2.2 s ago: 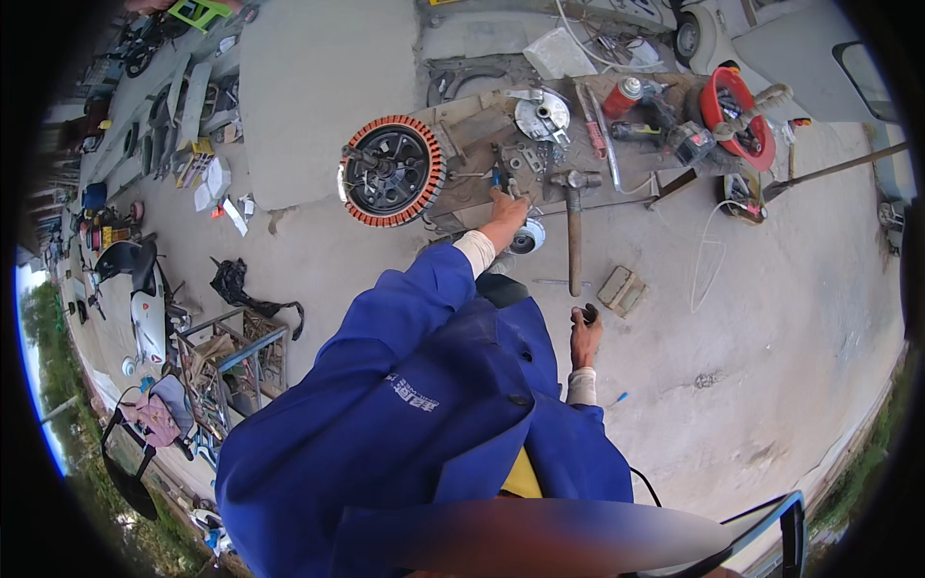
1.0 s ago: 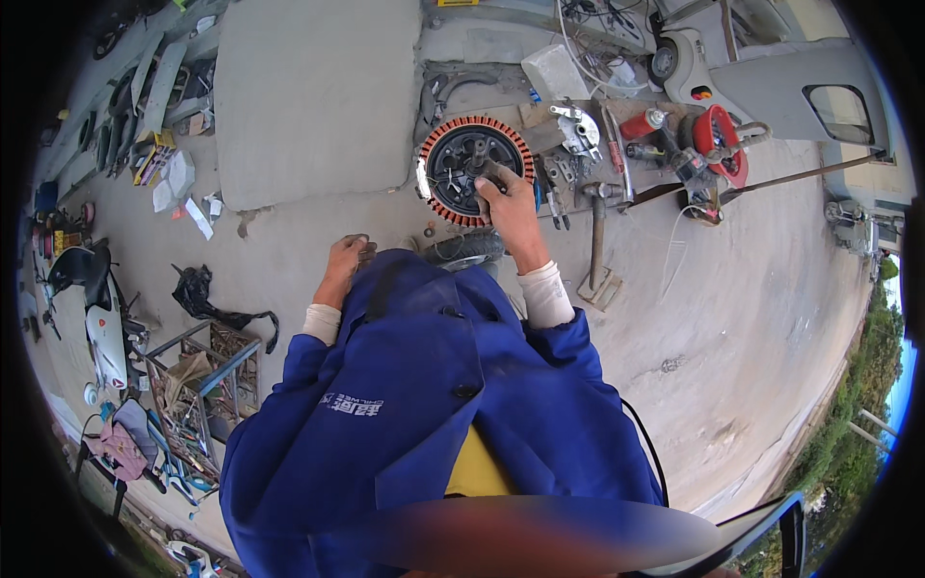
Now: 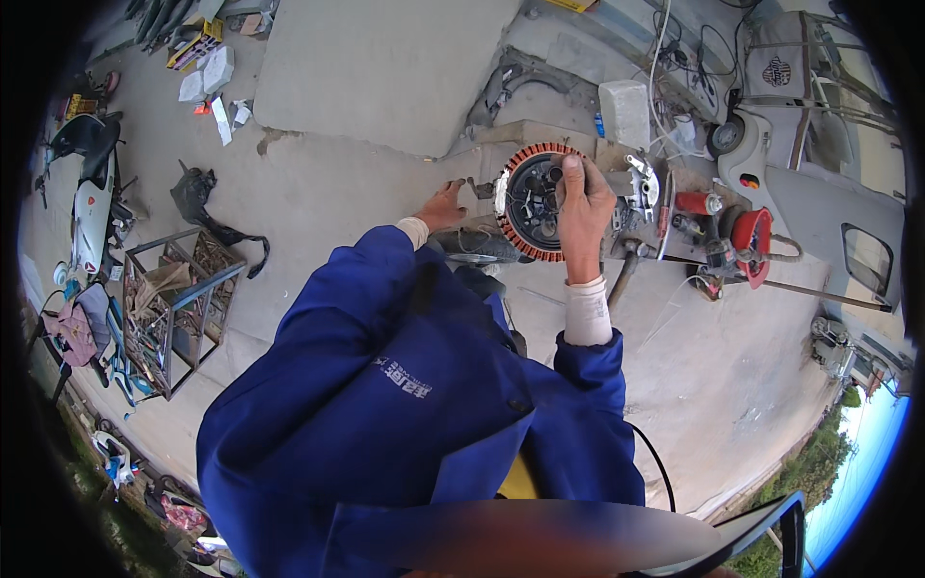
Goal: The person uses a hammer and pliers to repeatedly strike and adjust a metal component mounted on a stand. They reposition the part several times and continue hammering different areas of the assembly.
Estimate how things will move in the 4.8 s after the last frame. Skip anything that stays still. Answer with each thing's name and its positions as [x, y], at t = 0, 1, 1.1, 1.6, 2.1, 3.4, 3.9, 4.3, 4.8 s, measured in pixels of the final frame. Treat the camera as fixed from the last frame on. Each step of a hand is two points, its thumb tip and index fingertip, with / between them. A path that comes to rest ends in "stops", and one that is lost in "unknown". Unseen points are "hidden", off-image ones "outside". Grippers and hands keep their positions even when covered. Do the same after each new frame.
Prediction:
round motor stator with copper windings and axle: [546, 201] [556, 205] [557, 206] [553, 204] [552, 209] [553, 236] [558, 261] [557, 250] [557, 214]
bent metal vise handle: [500, 383] [488, 270] [487, 261] [475, 233] [471, 158] stops
left hand: [465, 210]/[462, 182] [478, 228]/[476, 233] [474, 221]/[472, 225] [473, 242]/[473, 249] [472, 138]/[475, 143] [531, 177]/[527, 183] [536, 236]/[533, 228] [534, 261]/[521, 244] [530, 246]/[533, 240]
right hand: [568, 159]/[559, 165] [566, 159]/[550, 175] [558, 153]/[543, 167] [551, 141]/[544, 155] [577, 144]/[570, 155] [618, 233]/[601, 250] [634, 257]/[626, 259] [649, 239]/[634, 257] [629, 193]/[622, 214]

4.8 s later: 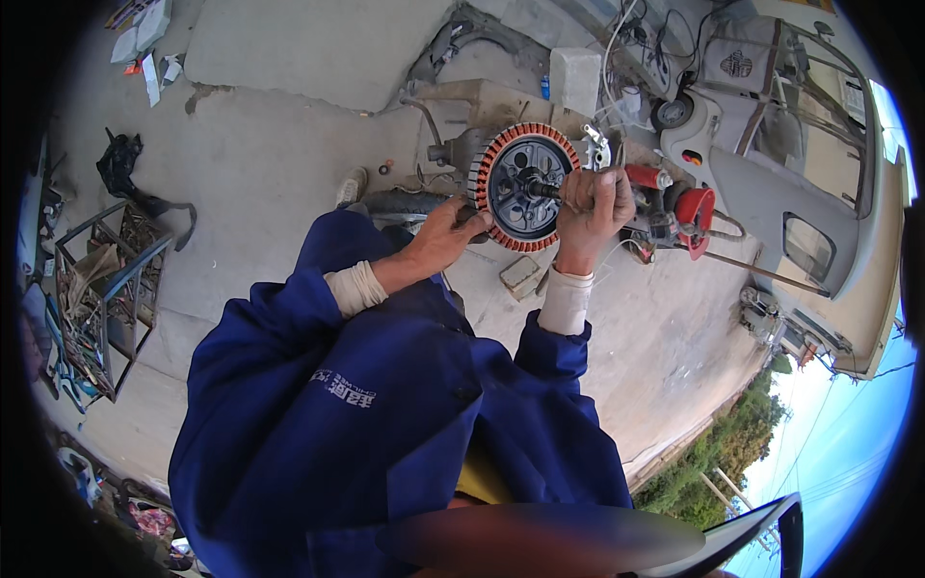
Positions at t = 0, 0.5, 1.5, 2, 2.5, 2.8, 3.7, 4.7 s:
round motor stator with copper windings and axle: [526, 186] [529, 191] [518, 178] [517, 174] [512, 167] stops
bent metal vise handle: [429, 121] [429, 121] [429, 121] [429, 121] [428, 116] [431, 127] [442, 191] [404, 178]
left hand: [489, 216]/[490, 209] [488, 219]/[481, 212] [479, 184]/[472, 186] [470, 165]/[468, 166] [435, 134]/[430, 125] [430, 115]/[425, 117] [438, 273]/[434, 257] [413, 162]/[420, 178]
right hand: [609, 175]/[597, 194] [618, 189]/[603, 207] [609, 172]/[592, 196] [604, 157]/[585, 186] [604, 158]/[584, 186] [610, 155]/[589, 185] [604, 153]/[585, 182] [579, 159]/[565, 168]

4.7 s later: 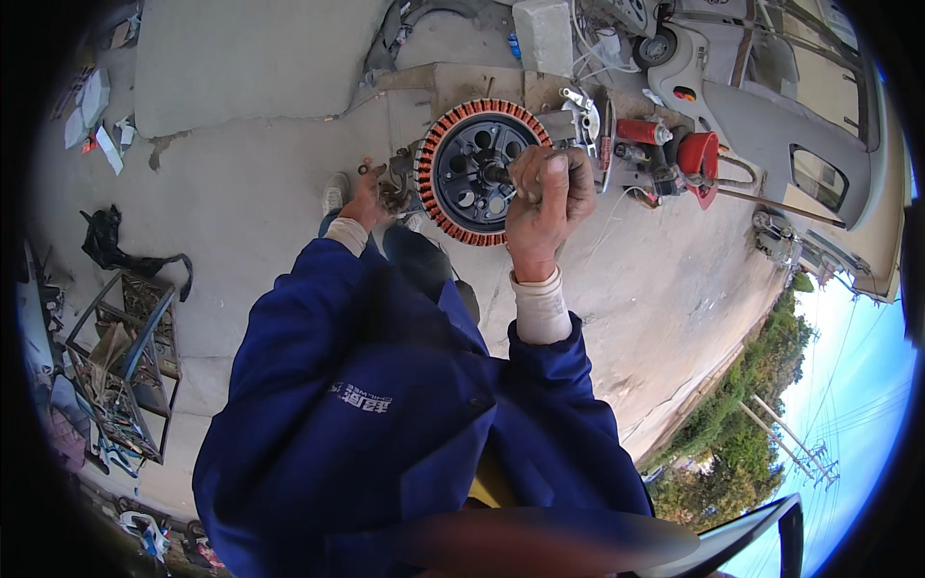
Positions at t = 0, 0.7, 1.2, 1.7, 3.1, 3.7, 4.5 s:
bent metal vise handle: [382, 185] hidden hidden [440, 217] stops
left hand: [386, 167]/[399, 182] [422, 165]/[409, 116] [449, 185]/[459, 143] [448, 155]/[447, 131] [299, 216]/[300, 199] [321, 241]/[317, 227] [381, 188]/[389, 163]
right hand: [560, 163]/[545, 174] [483, 262]/[483, 251] [472, 260]/[467, 248] [468, 288]/[461, 281] [389, 225]/[392, 233] [404, 226]/[413, 218] [398, 219]/[400, 211]

